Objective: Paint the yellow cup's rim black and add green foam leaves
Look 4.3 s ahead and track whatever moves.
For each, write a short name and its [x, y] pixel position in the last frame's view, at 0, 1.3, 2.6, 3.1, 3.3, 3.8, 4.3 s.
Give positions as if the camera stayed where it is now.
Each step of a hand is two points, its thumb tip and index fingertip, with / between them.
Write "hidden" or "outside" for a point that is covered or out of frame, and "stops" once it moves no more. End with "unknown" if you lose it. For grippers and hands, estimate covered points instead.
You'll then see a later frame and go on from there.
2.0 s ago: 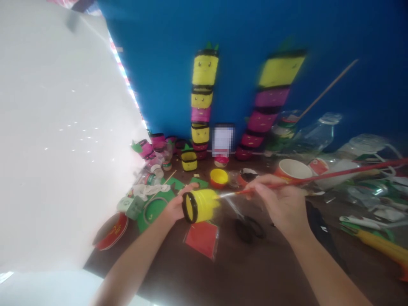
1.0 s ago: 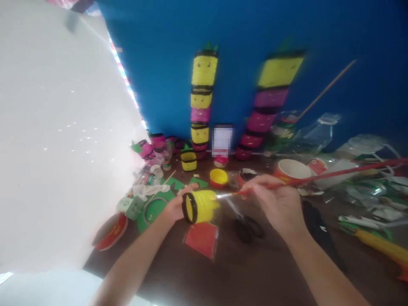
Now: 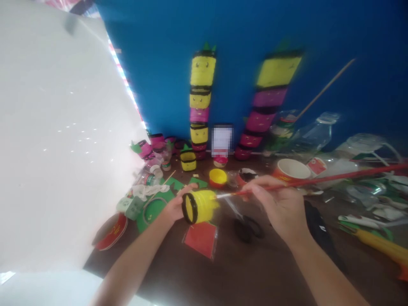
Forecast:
long red paintbrush: [300, 183] [304, 179] [302, 175] [303, 176] [302, 177] [302, 193] [302, 198]
right hand: [249, 184]/[244, 192] [255, 177]/[252, 185] [252, 177]/[250, 190] [252, 177]/[251, 190] [250, 179]/[248, 191] [251, 186]/[250, 197] [247, 190]/[247, 201]

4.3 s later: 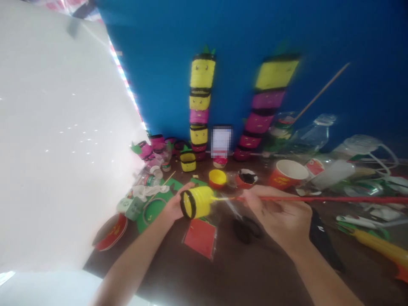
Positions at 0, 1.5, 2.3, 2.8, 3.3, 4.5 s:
yellow painted plastic cup with black rim: [196, 202] [195, 189] [193, 194] stops
long red paintbrush: [300, 199] [259, 188] [289, 180] [287, 186] [290, 185] [292, 187]
left hand: [180, 196]/[192, 184] [179, 186]/[190, 181] [177, 189]/[192, 182] stops
right hand: [246, 190]/[246, 201] [231, 182]/[228, 184] [256, 175]/[257, 184] [249, 180]/[250, 188] [255, 179]/[257, 189] [255, 181]/[255, 190]

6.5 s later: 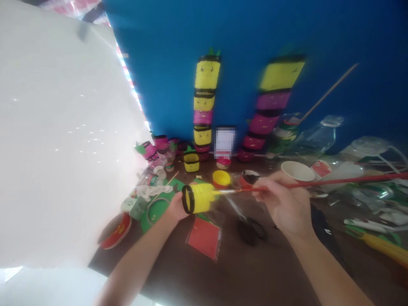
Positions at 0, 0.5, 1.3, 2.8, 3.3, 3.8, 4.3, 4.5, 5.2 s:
yellow painted plastic cup with black rim: [198, 198] [199, 198] [200, 199] [200, 203] [200, 204] [200, 204] [200, 205] [200, 206] hidden
long red paintbrush: [301, 184] [302, 185] [302, 183] [303, 183] [302, 182] [303, 181] [294, 177] [292, 177] [275, 179]
right hand: [262, 178]/[262, 186] [263, 178]/[263, 188] [264, 177]/[265, 186] [263, 178]/[266, 186] [262, 178]/[266, 186] [262, 176]/[266, 185] [265, 170]/[265, 182] [263, 170]/[264, 182] [258, 171]/[260, 183]

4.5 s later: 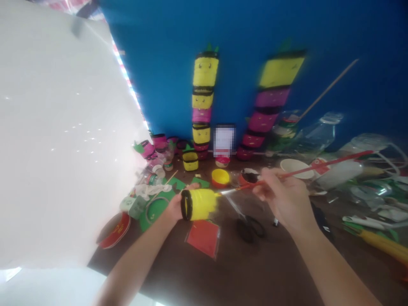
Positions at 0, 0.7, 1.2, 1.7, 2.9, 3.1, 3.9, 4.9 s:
yellow painted plastic cup with black rim: [199, 205] hidden hidden [199, 212] [205, 208] stops
long red paintbrush: [291, 174] [274, 177] [273, 177] [274, 176] [296, 223] [295, 223] [288, 215] [301, 220]
right hand: [262, 168]/[263, 180] [257, 169]/[259, 181] [253, 171]/[257, 182] [255, 171]/[258, 183] [273, 216]/[274, 219] [270, 214]/[270, 216] [270, 207]/[272, 217] [280, 210]/[278, 218]

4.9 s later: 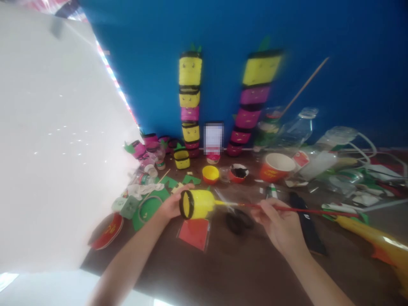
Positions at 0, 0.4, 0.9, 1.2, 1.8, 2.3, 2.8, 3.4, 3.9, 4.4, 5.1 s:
yellow painted plastic cup with black rim: [197, 204] [197, 203] [198, 203] [198, 203] [197, 203] [192, 186] [202, 177] [198, 174] [199, 174] [202, 179] [202, 180]
long red paintbrush: [278, 208] [280, 209] [284, 209] [280, 208] [281, 208] [286, 195] [260, 170] [272, 162] [266, 177] [272, 195] [281, 198]
left hand: [181, 195]/[192, 187] [181, 195]/[192, 187] [181, 195]/[191, 187] [182, 195]/[192, 187] [181, 194]/[191, 186] [177, 181]/[188, 177] [186, 172]/[195, 166] [184, 170]/[196, 165] [183, 171]/[196, 166] [189, 173]/[198, 167] [188, 174]/[196, 169]
right hand: [260, 201]/[260, 208] [257, 202]/[256, 208] [260, 201]/[261, 208] [259, 201]/[260, 209] [259, 201]/[259, 209] [262, 187]/[266, 192] [245, 167]/[250, 173] [248, 157]/[248, 164] [247, 168]/[254, 177] [247, 182]/[257, 191] [247, 183]/[259, 192]

